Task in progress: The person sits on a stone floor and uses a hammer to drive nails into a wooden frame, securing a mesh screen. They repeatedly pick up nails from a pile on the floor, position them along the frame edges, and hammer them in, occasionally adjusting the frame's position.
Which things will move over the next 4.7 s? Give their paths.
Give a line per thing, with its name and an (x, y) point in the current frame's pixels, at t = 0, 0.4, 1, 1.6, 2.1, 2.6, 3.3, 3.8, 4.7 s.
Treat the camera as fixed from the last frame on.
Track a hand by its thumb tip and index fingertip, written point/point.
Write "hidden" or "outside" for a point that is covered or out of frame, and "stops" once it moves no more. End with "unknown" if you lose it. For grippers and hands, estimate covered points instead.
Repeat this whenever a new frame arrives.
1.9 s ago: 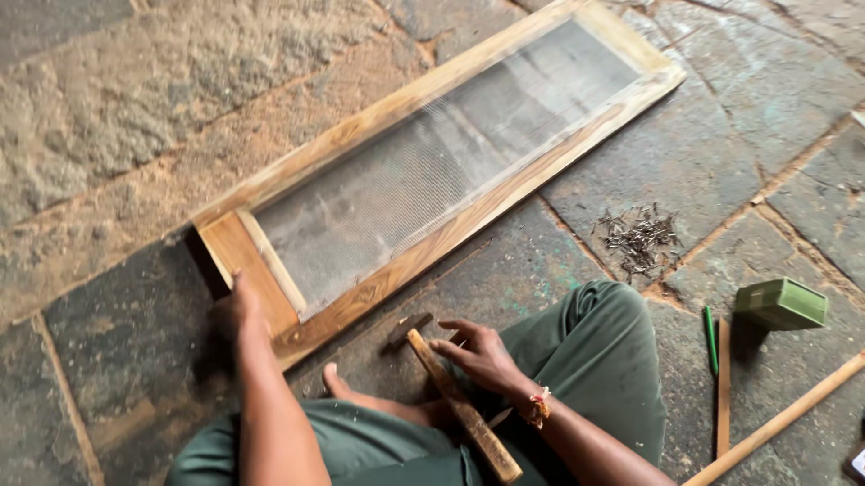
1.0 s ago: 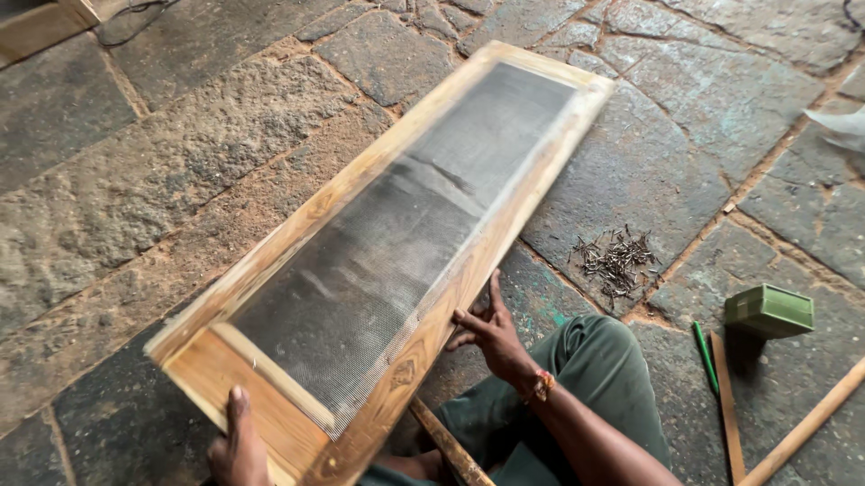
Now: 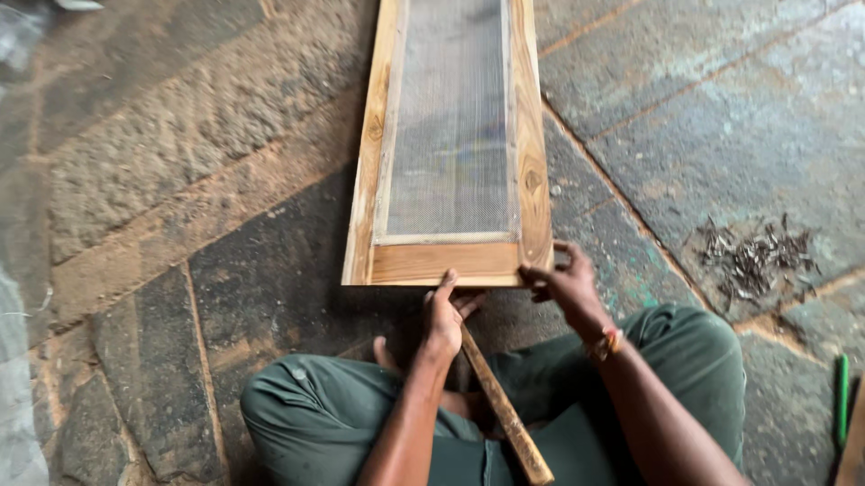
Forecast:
wooden frame with mesh screen: (451, 108) (443, 154) (454, 140) (431, 143) (418, 155) stops
left hand: (452, 272)/(463, 273) (484, 339)/(450, 328) (399, 251)/(352, 243) (395, 293)/(351, 295) (466, 204)/(429, 172) (471, 195)/(436, 164) (445, 243)/(416, 203) (396, 271)/(364, 244) (402, 262)/(372, 243)
right hand: (525, 262)/(547, 242) (538, 270)/(558, 270) (529, 272)/(556, 264) (524, 296)/(551, 285) (521, 260)/(542, 263) (517, 257)/(538, 261) (517, 261)/(537, 262) (716, 250)/(722, 245) (751, 230)/(755, 230)

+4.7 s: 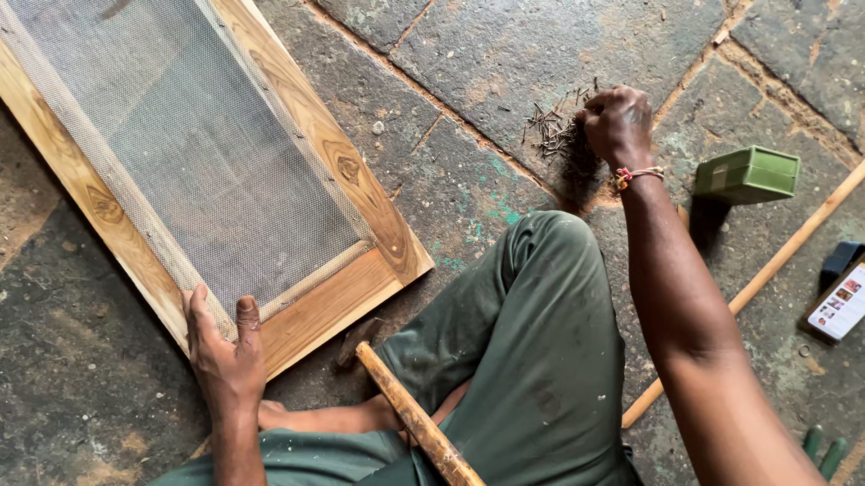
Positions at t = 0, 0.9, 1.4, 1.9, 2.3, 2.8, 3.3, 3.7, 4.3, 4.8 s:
small metal nail: hidden hidden hidden hidden hidden hidden (585, 117) (460, 185) (357, 323) (364, 320)
left hand: (247, 302)/(194, 286) (251, 299)/(199, 287) (251, 298)/(203, 287) (251, 300)/(201, 288) (250, 299)/(201, 287) (250, 300)/(199, 288) (255, 299)/(205, 284) (281, 299)/(236, 282) (345, 318)/(355, 307) (351, 323)/(357, 306)
right hand: (582, 105)/(585, 104) (585, 131)/(580, 131) (572, 134)/(570, 134) (592, 122)/(588, 123) (577, 127)/(579, 128) (577, 123)/(581, 126) (583, 117)/(584, 130) (469, 184)/(461, 190) (379, 314)/(364, 320) (374, 319)/(369, 322)

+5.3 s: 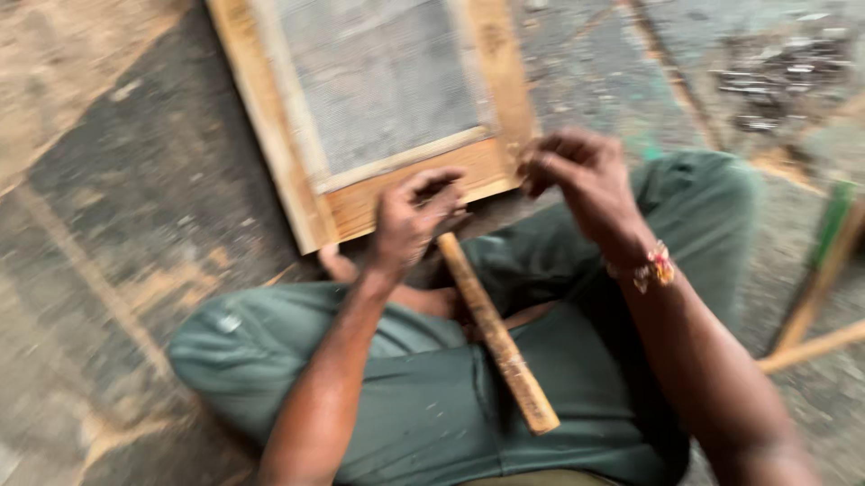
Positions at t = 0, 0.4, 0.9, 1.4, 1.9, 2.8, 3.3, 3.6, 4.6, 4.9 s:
hammer with wooden handle: (491, 324) (491, 324) (491, 324) (491, 324) (491, 324) (491, 324) (491, 324) (491, 324) (482, 195) (484, 189)
small metal nail: (457, 193) (458, 187) (468, 189) (464, 202) (432, 129) (445, 136) (444, 137) (445, 141) (454, 140) (454, 138)
left hand: (456, 192)/(460, 176) (453, 191)/(457, 175) (465, 193)/(463, 170) (463, 211)/(470, 193) (434, 124)/(434, 125) (442, 130)/(439, 131) (441, 136)/(437, 134) (441, 140)/(438, 144) (450, 142)/(447, 142) (450, 137)/(447, 137)
right hand: (536, 158)/(528, 159) (801, 82)/(792, 78) (579, 157)/(574, 147) (480, 216)/(480, 202) (470, 147)/(473, 137) (465, 160)/(465, 153) (470, 160)/(461, 156) (460, 190)/(472, 179) (485, 199)/(474, 153) (488, 198)/(480, 156)

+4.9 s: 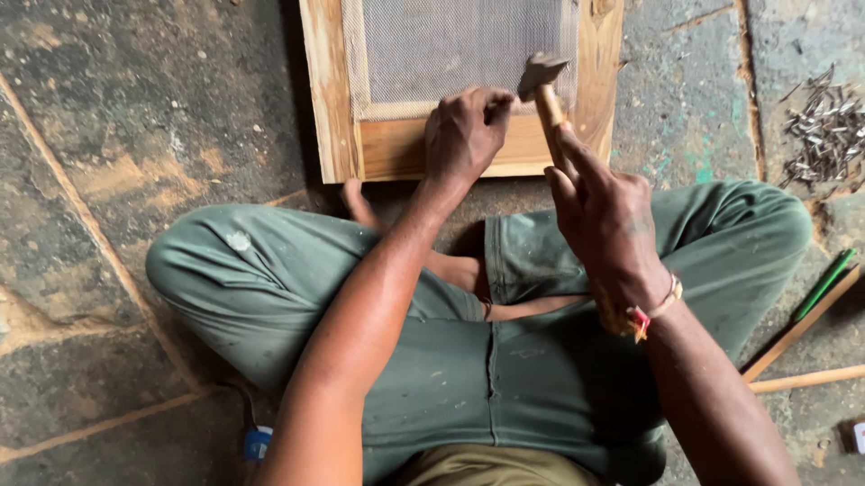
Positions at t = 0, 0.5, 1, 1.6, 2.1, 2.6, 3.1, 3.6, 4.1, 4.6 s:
hammer with wooden handle: (569, 167) (602, 170) (600, 180) (580, 123) (595, 109) (609, 94) (618, 83) (626, 80) (589, 122) (591, 137)
left hand: (512, 98)/(506, 97) (507, 199)/(499, 110) (515, 113)/(490, 59) (465, 16)/outside (469, 15)/outside (469, 15)/outside (469, 18)/outside (470, 17)/outside (468, 16)/outside (460, 14)/outside
right hand: (552, 177)/(560, 130) (582, 172)/(596, 130) (582, 161)/(612, 122) (567, 121)/(577, 79) (588, 106)/(591, 67) (599, 85)/(615, 43) (606, 79)/(624, 29) (601, 72)/(609, 32) (573, 122)/(577, 94) (567, 135)/(577, 97)

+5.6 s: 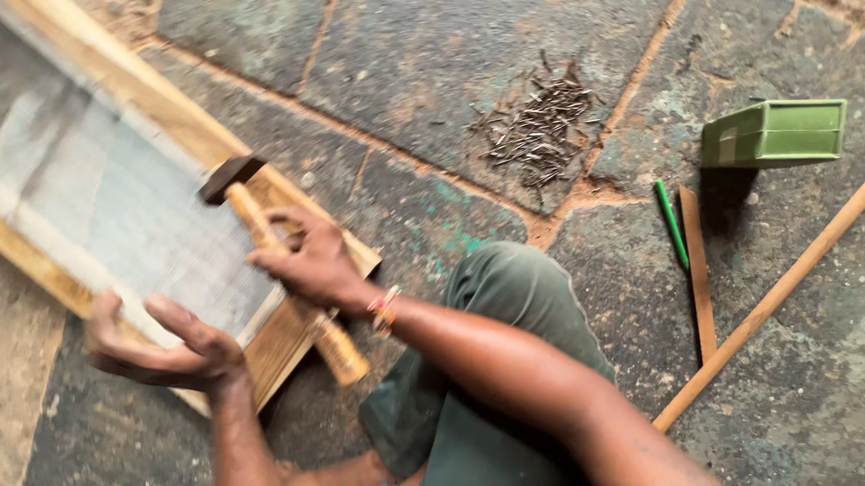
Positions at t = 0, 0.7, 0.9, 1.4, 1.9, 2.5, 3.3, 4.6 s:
hammer with wooden handle: (280, 259) (258, 270) (259, 271) (294, 256) (299, 270) (286, 293) (288, 301) (290, 325)
small metal nail: hidden hidden hidden (490, 79) (214, 360) (243, 327) (251, 321) (254, 319)
left hand: (158, 301)/(115, 305) (519, 107)/(513, 112) (531, 110)/(518, 109) (471, 107)/(458, 91) (208, 362)/(210, 360) (238, 330)/(242, 338) (249, 324)/(249, 333) (249, 322)/(249, 320)
right hand: (255, 261)/(266, 217) (248, 280)/(251, 244) (240, 278)/(248, 239) (265, 284)/(269, 243) (274, 276)/(269, 241) (264, 302)/(259, 265) (276, 312)/(259, 274) (260, 341)/(248, 309)

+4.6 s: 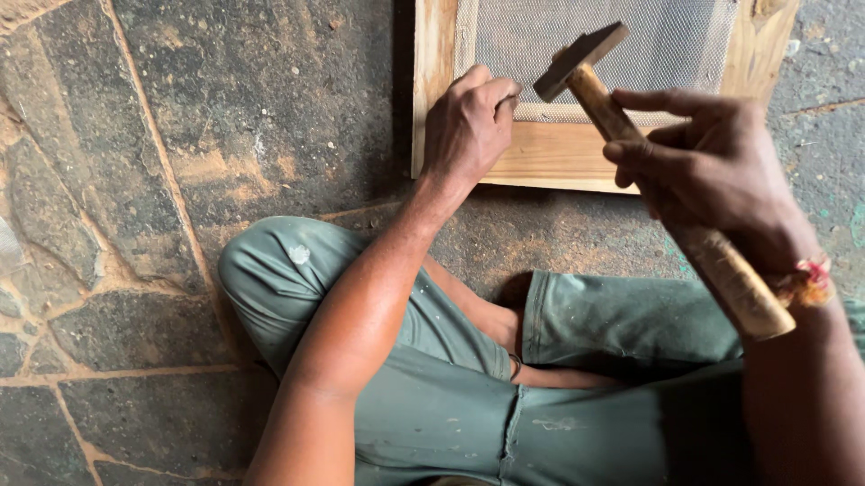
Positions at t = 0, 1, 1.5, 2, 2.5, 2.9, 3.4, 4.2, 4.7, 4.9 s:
hammer with wooden handle: (655, 173) (568, 176) (580, 189) (578, 183) (577, 187) (586, 143) (582, 150) (556, 174) (574, 220) (577, 214)
left hand: (509, 95)/(510, 94) (508, 100)/(502, 107) (454, 76)/(465, 64) (420, 41)/(368, 19) (423, 40)/(374, 19) (422, 39)/(373, 20) (423, 39)/(374, 19) (423, 42)/(373, 24) (406, 52)/(383, 35) (407, 19)/outside
right hand: (613, 151)/(615, 104) (548, 177)/(572, 132) (555, 180)/(579, 129) (546, 174)/(557, 126) (543, 179)/(556, 133) (558, 130)/(582, 69) (558, 149)/(575, 97) (545, 182)/(549, 143) (554, 224)/(576, 176) (558, 195)/(601, 136)

